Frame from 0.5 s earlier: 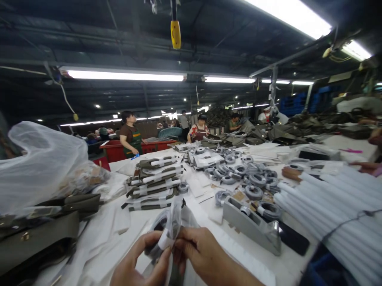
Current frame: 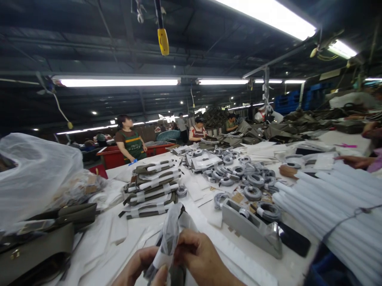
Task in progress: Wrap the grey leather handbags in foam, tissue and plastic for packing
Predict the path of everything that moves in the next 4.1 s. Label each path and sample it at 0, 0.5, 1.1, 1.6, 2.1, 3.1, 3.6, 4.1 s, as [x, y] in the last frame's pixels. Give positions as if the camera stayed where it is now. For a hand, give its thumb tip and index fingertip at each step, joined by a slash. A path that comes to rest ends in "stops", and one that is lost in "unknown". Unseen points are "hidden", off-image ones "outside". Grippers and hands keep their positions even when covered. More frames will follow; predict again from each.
grey handbag wrapped in foam: [173, 262] [170, 280] outside outside outside hidden hidden outside
piece of clear tape: [164, 257] [156, 260] [149, 260] [153, 256] [153, 258] hidden hidden [148, 235]
right hand: [170, 256]/[168, 260] [160, 260]/[157, 264] [151, 260]/[152, 280] [170, 253]/[165, 250] [162, 271]/[167, 256] [208, 197]/[206, 196] [207, 185]/[208, 182] [195, 175]/[196, 178]

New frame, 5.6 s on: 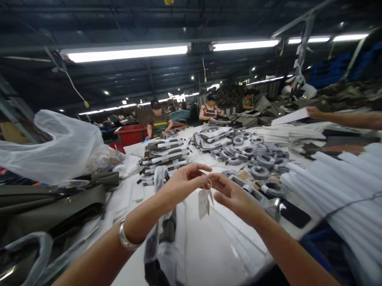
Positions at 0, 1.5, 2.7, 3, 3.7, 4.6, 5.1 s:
grey handbag wrapped in foam: [167, 234] [167, 234] [167, 234] [167, 234] [167, 234] [166, 223] [164, 222]
paper hang tags on string: [205, 203] [216, 210] [214, 204] [215, 196] [202, 206] hidden hidden
left hand: [213, 178]/[214, 172] [213, 190]/[213, 190] [213, 180]/[210, 192] [211, 178]/[209, 190] [202, 163]/[206, 170] [157, 243]/[158, 231] unknown
right hand: [212, 193]/[206, 182] [231, 185]/[232, 176] [232, 182]/[231, 183] [234, 183]/[233, 184] [216, 204]/[217, 180] [161, 235]/[163, 251] [160, 239]/[155, 248]

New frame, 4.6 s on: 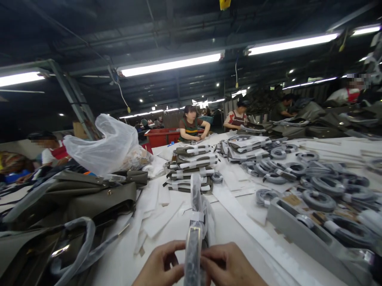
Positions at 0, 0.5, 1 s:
grey handbag wrapped in foam: [198, 242] [198, 241] [198, 260]
right hand: [199, 260]/[200, 282] [198, 265]/[191, 274] outside

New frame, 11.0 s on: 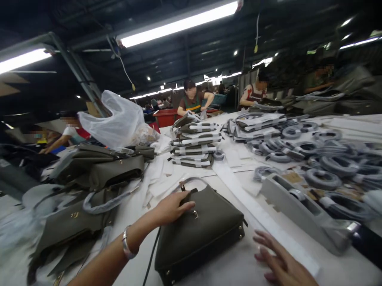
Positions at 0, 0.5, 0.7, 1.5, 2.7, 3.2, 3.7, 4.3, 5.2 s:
grey leather handbag with gold clasp: [200, 226] [216, 243] [215, 252] [210, 255] [188, 218] [193, 219] [200, 220] [201, 211] [212, 229]
left hand: [194, 204]/[193, 195] [204, 243]/[198, 243] [213, 273]/[207, 282] outside/[197, 276] unknown

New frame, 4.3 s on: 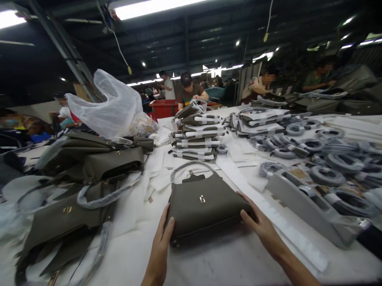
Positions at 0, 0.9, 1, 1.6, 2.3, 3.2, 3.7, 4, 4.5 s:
grey leather handbag with gold clasp: [206, 205] [217, 222] [206, 223] stops
white tissue sheet: [162, 181] [162, 181] [162, 181] [162, 181] [138, 207] [201, 206] [204, 216] [205, 219] [206, 216]
left hand: [168, 223]/[167, 206] [201, 251]/[212, 234] [205, 257]/[213, 235] [213, 270]/[213, 234] [213, 266]/[212, 233] [211, 266]/[213, 235] [209, 264]/[212, 240] [211, 273]/[212, 250] [207, 241]/[209, 217]
right hand: [244, 212]/[241, 194] [239, 237]/[218, 229] [237, 244]/[220, 230] [131, 212]/[134, 208] [129, 197]/[131, 199] [231, 232]/[208, 221] [234, 242]/[214, 234] [237, 244]/[215, 234] [232, 239]/[215, 220]

